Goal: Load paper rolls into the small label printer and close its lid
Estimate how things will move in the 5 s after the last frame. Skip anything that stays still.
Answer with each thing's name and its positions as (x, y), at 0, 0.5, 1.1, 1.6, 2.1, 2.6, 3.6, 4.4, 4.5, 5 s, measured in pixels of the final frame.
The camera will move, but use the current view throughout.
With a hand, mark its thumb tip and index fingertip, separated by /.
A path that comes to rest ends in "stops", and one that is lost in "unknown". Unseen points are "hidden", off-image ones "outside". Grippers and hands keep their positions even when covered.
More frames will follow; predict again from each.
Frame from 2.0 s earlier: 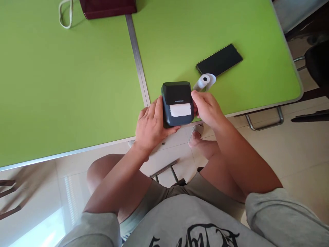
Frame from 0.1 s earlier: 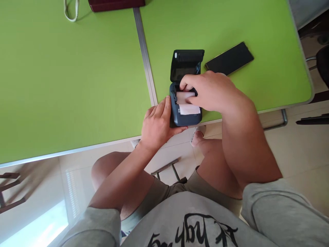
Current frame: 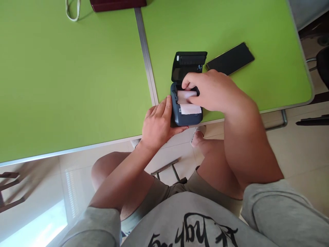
white paper roll with wide black core: (187, 97) (267, 66) (246, 78) stops
white paper roll with narrow core: (216, 81) (216, 81) (216, 81) (213, 87) (190, 89) (187, 96) hidden hidden hidden hidden
left hand: (190, 127)/(171, 96) (189, 127)/(169, 96) (190, 126)/(169, 95) (190, 126)/(170, 95) (190, 126)/(170, 95) (191, 127)/(171, 95) (188, 126)/(183, 105) (190, 125)/(170, 94) (191, 125)/(171, 94) (191, 127)/(173, 96)
right hand: (190, 98)/(184, 91) (251, 65)/(255, 65) (226, 85)/(235, 64) (203, 94)/(210, 80) (192, 92)/(189, 87) (194, 96)/(189, 99) (202, 86)/(203, 79) (201, 87)/(192, 79) (202, 86)/(194, 79) (193, 96)/(194, 80)

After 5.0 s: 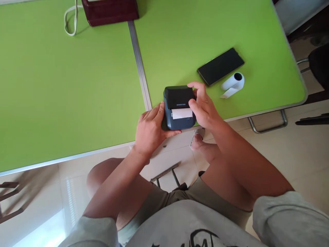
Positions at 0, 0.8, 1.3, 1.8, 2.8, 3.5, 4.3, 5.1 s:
white paper roll with wide black core: (234, 82) (234, 82) (234, 82) (234, 82) (229, 83) (183, 92) (182, 98) (180, 93)
white paper roll with narrow core: hidden (179, 101) (185, 92) (211, 91) (205, 87) stops
left hand: (184, 132)/(166, 102) (184, 133)/(164, 102) (185, 133)/(164, 102) (184, 133)/(165, 101) (183, 131)/(164, 99) (184, 132)/(165, 101) (180, 107)/(174, 88) (155, 79)/(155, 78)
right hand: (184, 101)/(185, 86) (177, 93)/(179, 95) (186, 97)/(183, 79) (195, 95)/(203, 93) (218, 88)/(223, 77) (184, 98)/(176, 84) (180, 103)/(186, 97) (181, 96)/(181, 94)

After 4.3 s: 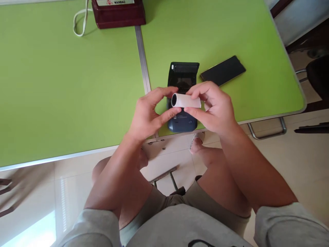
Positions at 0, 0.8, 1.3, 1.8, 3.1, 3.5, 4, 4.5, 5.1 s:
white paper roll with wide black core: (186, 101) (183, 96) (182, 106) hidden hidden hidden hidden (182, 106) (196, 87)
left hand: (184, 110)/(178, 91) (160, 82)/(160, 81) (158, 76)/(159, 71) unknown
right hand: (184, 106)/(189, 100) (184, 100)/(184, 97) (189, 113)/(188, 122) (187, 116)/(185, 124) (193, 98)/(201, 114) (196, 101)/(200, 114) (188, 112)/(205, 111) (184, 93)/(193, 95) (201, 92)/(200, 82)

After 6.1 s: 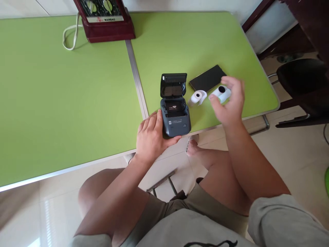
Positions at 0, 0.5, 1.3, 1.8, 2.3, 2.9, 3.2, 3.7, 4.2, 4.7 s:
white paper roll with narrow core: (197, 97) (196, 105) (176, 109) (176, 113) hidden hidden hidden hidden (176, 109) (177, 110)
left hand: (183, 137)/(160, 110) (183, 137)/(160, 110) (183, 137)/(161, 111) (181, 136)/(174, 119) (180, 135)/(174, 118) (182, 135)/(161, 109) (181, 139)/(161, 110) (180, 136)/(162, 110) (179, 135)/(159, 108) (180, 138)/(162, 109)
right hand: (207, 98)/(215, 80) (191, 110)/(192, 101) (181, 108)/(179, 110) (188, 102)/(186, 93) (183, 105)/(184, 97) (187, 101)/(184, 96) (185, 103)/(182, 95) (181, 118)/(181, 94) (181, 93)/(181, 90) (178, 113)/(172, 103)

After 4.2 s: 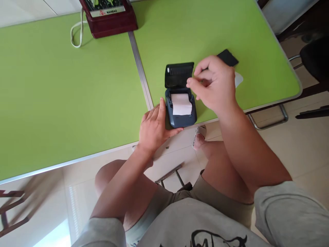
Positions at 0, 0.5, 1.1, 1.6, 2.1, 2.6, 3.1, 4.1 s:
white paper roll with wide black core: (238, 80) (238, 80) (238, 80) (238, 80) (235, 73) (182, 97) (181, 105) hidden
white paper roll with narrow core: (180, 100) (181, 101) (215, 91) (204, 88) stops
left hand: (184, 126)/(163, 100) (185, 129)/(167, 101) (186, 128)/(166, 99) (185, 128)/(165, 99) (185, 130)/(165, 100) (184, 127)/(166, 100) (183, 130)/(180, 112) (180, 128)/(173, 104)
right hand: (185, 81)/(186, 78) (182, 103)/(176, 94) (200, 95)/(208, 94) (218, 84)/(227, 67) (219, 81)/(237, 57) (184, 98)/(179, 96) (186, 102)/(180, 91) (184, 100)/(197, 111)

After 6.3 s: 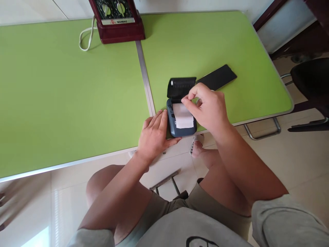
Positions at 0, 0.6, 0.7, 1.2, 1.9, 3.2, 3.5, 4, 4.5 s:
white paper roll with wide black core: (182, 110) (185, 109) (206, 90) (235, 93) (229, 92) stops
white paper roll with narrow core: (204, 98) (204, 98) (204, 98) (204, 98) (205, 97) (182, 104) (181, 104) (181, 113) (181, 113)
left hand: (181, 137)/(168, 110) (111, 102)/(141, 98) (118, 102)/(140, 103) (156, 115)/(136, 122) (163, 121)/(140, 123) (161, 119)/(139, 126) (158, 116)/(137, 125) (179, 116)/(164, 98) (186, 128)/(166, 95)
right hand: (183, 100)/(188, 103) (189, 111)/(182, 102) (207, 100)/(203, 89) (220, 92)/(227, 93) (200, 102)/(203, 83) (183, 107)/(182, 106) (183, 105)/(181, 107) (185, 122)/(185, 126) (197, 95)/(197, 75)

